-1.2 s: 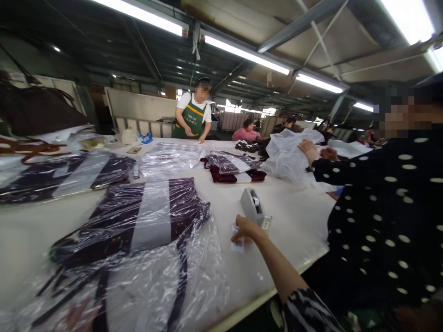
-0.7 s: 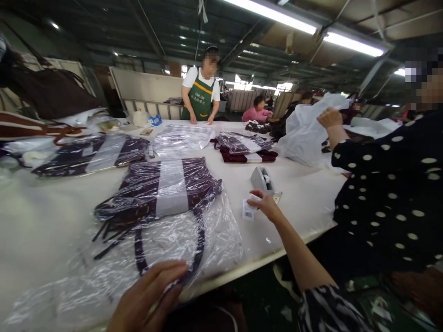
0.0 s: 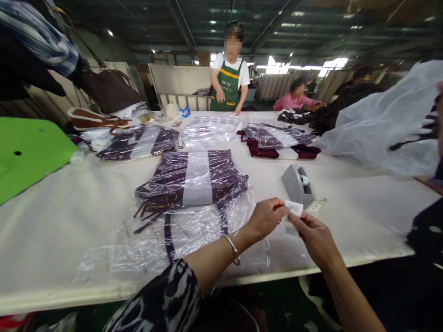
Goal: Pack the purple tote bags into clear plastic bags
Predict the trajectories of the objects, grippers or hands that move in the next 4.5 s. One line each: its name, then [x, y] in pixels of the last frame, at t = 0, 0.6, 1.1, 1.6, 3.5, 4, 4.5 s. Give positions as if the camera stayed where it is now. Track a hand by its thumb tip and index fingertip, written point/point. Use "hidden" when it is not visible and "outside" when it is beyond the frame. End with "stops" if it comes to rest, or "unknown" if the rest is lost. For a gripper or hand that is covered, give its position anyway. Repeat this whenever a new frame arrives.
white barcode label sheet: [292, 210] [275, 210] [276, 212] [276, 212] [234, 120] [233, 116] [233, 105]
white barcode label sheet: [293, 219] [297, 219] [298, 225] [300, 224] hidden [278, 205] [278, 205]
left hand: [285, 207]/[286, 209] [273, 217]/[270, 213] [262, 147]/[256, 150] [280, 206]/[285, 205] [231, 123]/[229, 122] [225, 116]/[219, 118] [188, 140]/[186, 136]
right hand: [289, 214]/[288, 210] [302, 215]/[309, 209] [301, 217]/[299, 212] [306, 218]/[304, 215] unknown

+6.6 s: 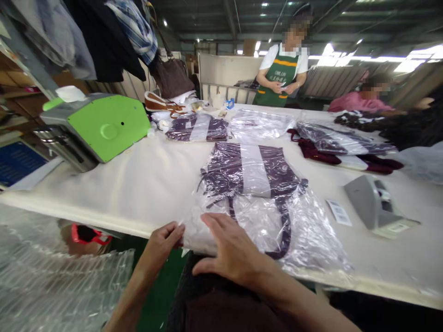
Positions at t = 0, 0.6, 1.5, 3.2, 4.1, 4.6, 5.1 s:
left hand: [187, 227]/[180, 244] [213, 186]/[210, 189] [211, 178]/[204, 184] [245, 192]/[248, 185] [245, 195]/[249, 190] [229, 185]/[225, 172] [212, 165]/[200, 152]
right hand: [202, 255]/[205, 217] [239, 185]/[241, 183] [252, 183]/[249, 185] [413, 222]/[413, 226] [248, 186]/[256, 186] [288, 176]/[299, 170] [280, 184]/[284, 180]

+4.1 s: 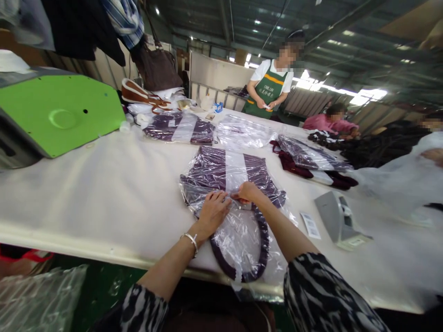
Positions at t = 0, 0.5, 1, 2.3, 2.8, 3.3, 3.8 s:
purple tote bag in clear plastic: [234, 184] [234, 184] [233, 187] [227, 191] [230, 189] [227, 184] [227, 181]
left hand: [228, 208]/[232, 202] [211, 197]/[208, 183] [195, 173]/[183, 157] [247, 238]/[228, 194] [230, 213]/[223, 193] [220, 179]/[218, 185] [217, 187]/[218, 188]
right hand: [231, 198]/[239, 198] [271, 189]/[281, 184] [262, 197]/[267, 193] [244, 218]/[245, 213] [246, 211]/[246, 214] [233, 196]/[234, 199] [237, 199]/[239, 200]

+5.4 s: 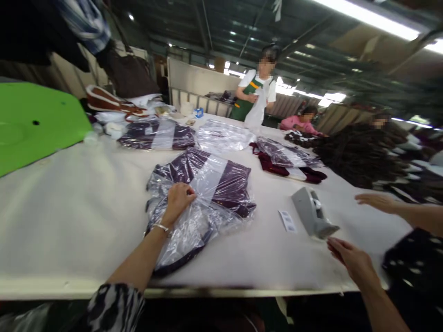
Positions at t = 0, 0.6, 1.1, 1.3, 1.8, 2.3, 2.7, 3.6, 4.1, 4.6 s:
left hand: [194, 194]/[193, 194] [194, 197]/[193, 196] [194, 194]/[192, 195] [194, 193]/[192, 194] [195, 193]/[191, 193] [194, 194]/[191, 195] [182, 187]/[184, 187] [151, 213]/[152, 212] [136, 218]/[131, 214] [169, 172]/[164, 177]
right hand: [326, 232]/[331, 237] [201, 201]/[199, 197] [255, 183]/[257, 177] [328, 205]/[328, 207] [332, 212]/[334, 216] [322, 236]/[327, 241] [209, 205]/[213, 205] [185, 173]/[191, 161] [216, 170]/[212, 168] [243, 189]/[242, 193]

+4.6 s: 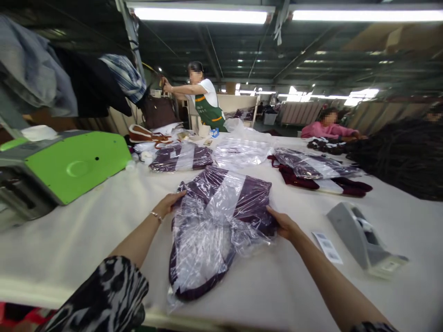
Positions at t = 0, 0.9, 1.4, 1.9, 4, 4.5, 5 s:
purple tote bag in clear plastic: [221, 207] [174, 240] [146, 223] [174, 145] [179, 150] stops
purple tote bag in clear plastic: [317, 165] [317, 165] [317, 165] [317, 165] [311, 134] [252, 206] [226, 236]
left hand: [190, 192]/[186, 196] [120, 186]/[129, 185] unknown
right hand: [264, 206]/[264, 211] [247, 206]/[243, 203] [221, 192]/[218, 189] [211, 148]/[210, 146] [309, 123]/[318, 119] [288, 176]/[286, 175] [271, 204]/[271, 198]

